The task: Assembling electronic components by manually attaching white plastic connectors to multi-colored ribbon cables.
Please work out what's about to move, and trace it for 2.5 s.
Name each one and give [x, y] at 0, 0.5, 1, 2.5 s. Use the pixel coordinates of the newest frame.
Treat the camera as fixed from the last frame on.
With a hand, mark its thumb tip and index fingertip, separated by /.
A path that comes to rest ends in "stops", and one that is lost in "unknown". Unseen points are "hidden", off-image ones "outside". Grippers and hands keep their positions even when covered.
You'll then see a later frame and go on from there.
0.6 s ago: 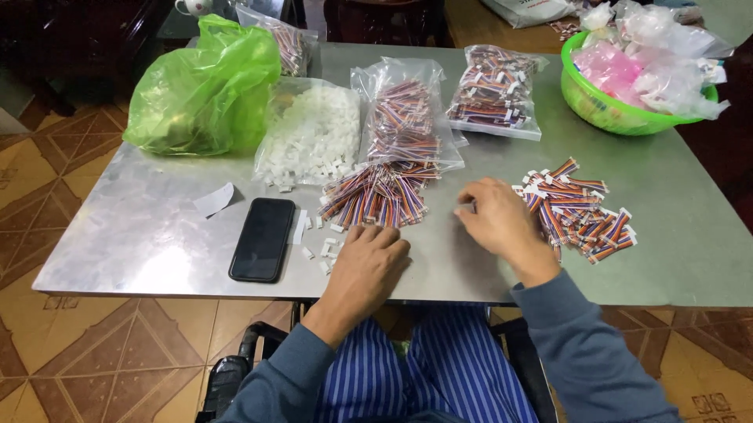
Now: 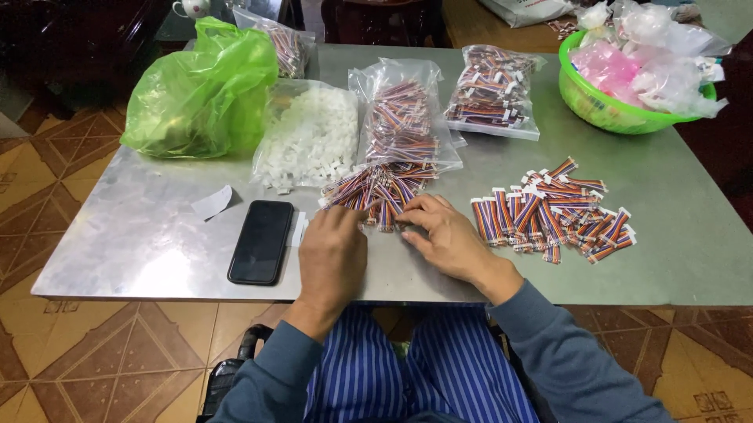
left hand: [352, 230]/[364, 219] [392, 236]/[369, 216] [408, 255]/[388, 230] [350, 257]/[354, 247]
right hand: [405, 234]/[398, 222] [384, 232]/[387, 226] [394, 221]/[402, 225] [392, 221]/[393, 221]

